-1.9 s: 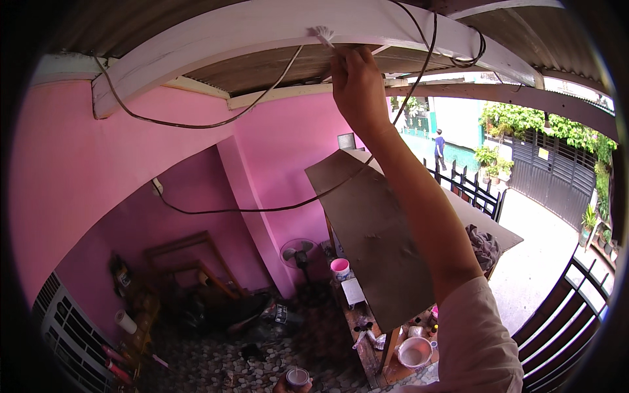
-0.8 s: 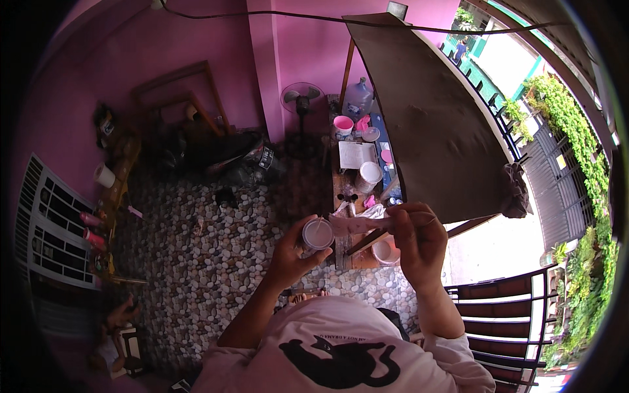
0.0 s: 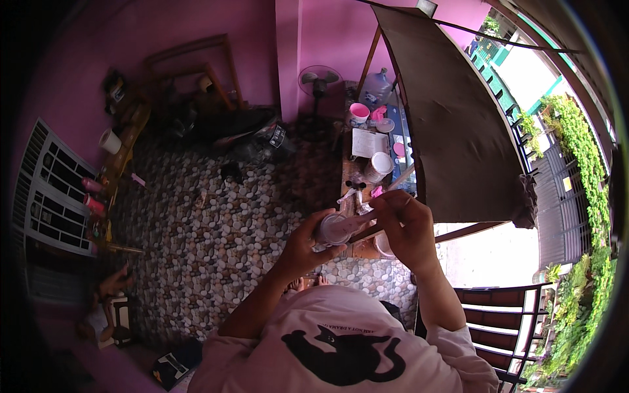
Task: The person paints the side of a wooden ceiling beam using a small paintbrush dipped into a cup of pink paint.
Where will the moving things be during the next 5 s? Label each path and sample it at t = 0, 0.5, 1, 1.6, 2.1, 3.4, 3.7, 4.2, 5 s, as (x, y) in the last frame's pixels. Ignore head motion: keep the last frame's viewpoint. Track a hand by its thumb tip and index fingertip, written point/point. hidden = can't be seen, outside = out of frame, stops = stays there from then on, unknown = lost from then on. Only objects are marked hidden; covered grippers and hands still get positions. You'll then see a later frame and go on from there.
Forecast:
small cup of pink paint: (333, 231) (334, 228) (334, 221) (311, 217) (292, 222) (300, 225) (302, 228) (298, 225) (296, 227)
left hand: (342, 250)/(334, 212) (341, 247)/(333, 208) (343, 242)/(335, 203) (323, 234)/(317, 204) (308, 238)/(296, 213) (317, 243)/(307, 218) (322, 246)/(311, 223) (316, 243)/(306, 223) (316, 246)/(305, 223)
right hand: (379, 205)/(378, 205) (401, 199)/(390, 203) (397, 206)/(390, 210) unknown

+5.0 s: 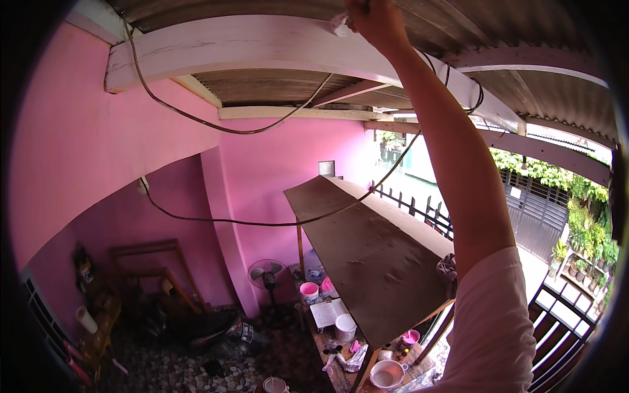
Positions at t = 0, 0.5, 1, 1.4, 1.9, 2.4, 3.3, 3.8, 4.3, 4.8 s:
small paintbrush: (344, 22) (340, 25) (337, 29) (321, 115) (297, 279) (293, 363) (303, 366) (317, 364) (349, 220) (342, 46)
small cup of pink paint: (274, 386) (272, 386) (276, 389) (272, 388) (272, 379) (281, 379) (287, 383) (289, 377) (276, 378) (261, 384)
left hand: outside/(280, 383) outside/(279, 383) outside/(278, 384) outside/(274, 383) (287, 388)/(270, 371) (295, 388)/(278, 368) outside/(283, 372) (301, 390)/(286, 367) (289, 387)/(277, 370) (276, 391)/(261, 376)
right hand: (357, 0)/(357, 10) (409, 22)/(415, 28) (355, 13)/(353, 27) (358, 35)/(366, 37) (326, 258)/(318, 253) (305, 354)/(305, 356) (315, 350)/(312, 354) (334, 354)/(327, 359) (383, 220)/(374, 225) (370, 36)/(366, 47)

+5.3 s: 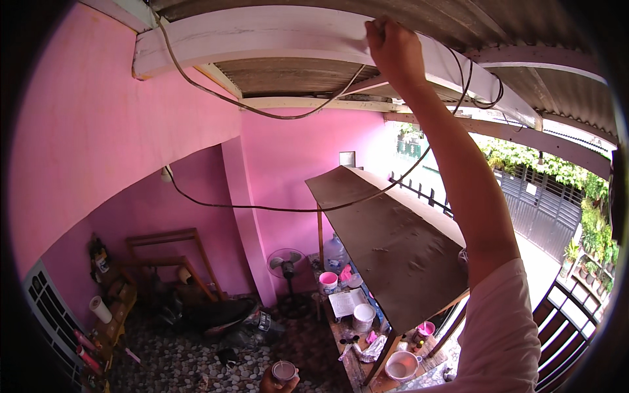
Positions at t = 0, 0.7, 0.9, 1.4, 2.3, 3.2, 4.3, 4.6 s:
small paintbrush: (360, 37) (332, 34) (324, 34) (436, 59) hidden hidden hidden (255, 10)
small cup of pink paint: (283, 372) (287, 372) (290, 374) (286, 376) (293, 371) (296, 370) (289, 380) (284, 384)
left hand: (297, 378)/(284, 364) (304, 380)/(290, 365) (306, 381)/(291, 366) (301, 382)/(288, 369) (308, 377)/(297, 365) (310, 377)/(298, 364) (304, 387)/(291, 374) (298, 388)/(282, 376)
right hand: (372, 22)/(380, 30) (391, 38)/(398, 43) (339, 23)/(343, 32) (441, 46)/(445, 52) (459, 56)/(461, 62) (434, 27)/(438, 32) (275, 1)/(284, 8) outside/(277, 1)

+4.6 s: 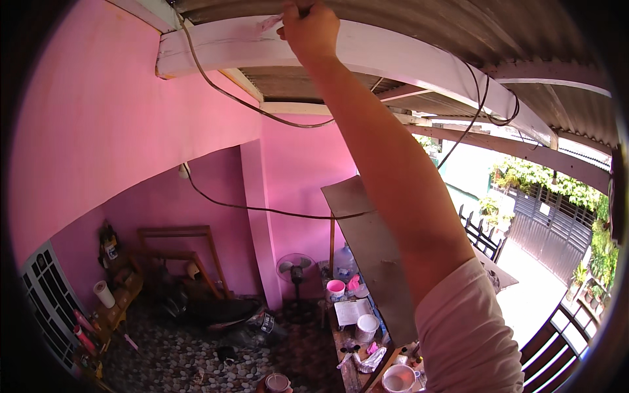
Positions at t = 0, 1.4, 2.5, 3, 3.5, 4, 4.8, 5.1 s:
small paintbrush: (275, 20) (335, 352) (346, 360) (343, 356) (341, 275) (348, 80) (349, 87) (370, 83)
small cup of pink paint: (277, 383) (319, 370) (318, 373) (315, 368) (297, 365) (279, 370) (270, 376) (271, 377)
left hand: (290, 388)/(277, 376) (330, 380)/(316, 360) (331, 382)/(317, 361) (327, 379)/(312, 357) (311, 375)/(297, 357) (293, 377)/(277, 362) (284, 383)/(270, 368) (287, 384)/(272, 369)
right hand: (296, 3)/(297, 12) (346, 343)/(346, 347) (369, 343)/(359, 347) (370, 345)/(359, 347) (379, 272)/(363, 271) (385, 92)/(375, 86) (372, 104)/(369, 98) (390, 99)/(387, 94)

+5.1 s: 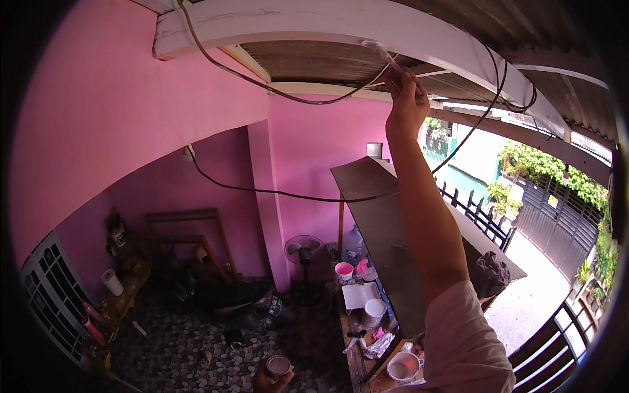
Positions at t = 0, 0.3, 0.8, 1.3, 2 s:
small paintbrush: (387, 58) (366, 58) (451, 92) (410, 66) (395, 61)
right hand: (409, 76)/(405, 70) (392, 77)/(388, 71) (458, 115)/(450, 107) (408, 76)/(409, 73) (409, 80)/(406, 74)

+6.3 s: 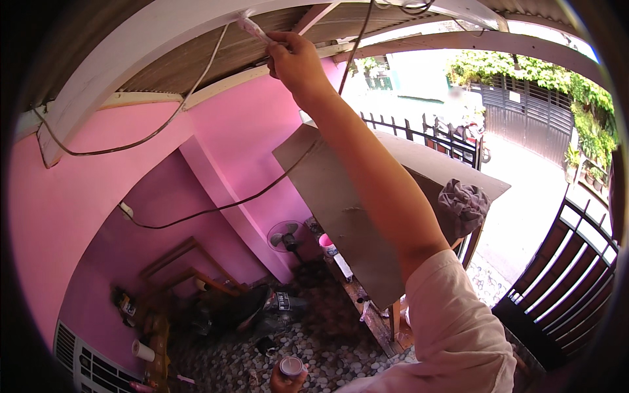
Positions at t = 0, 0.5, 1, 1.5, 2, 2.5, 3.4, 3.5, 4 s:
small paintbrush: (258, 32) (352, 9) (331, 20) (195, 98) (298, 317) (311, 345) stops
small cup of pink paint: hidden hidden hidden (294, 370) (296, 371) (305, 369) (299, 364) (299, 364) (305, 361)
right hand: (275, 42)/(273, 36) (349, 24)/(351, 20) (324, 36)/(325, 32) (226, 112)/(219, 108) (320, 310)/(314, 308) (330, 338)/(325, 336) (327, 341)/(324, 341) (325, 342)/(324, 339) (329, 339)/(328, 335)

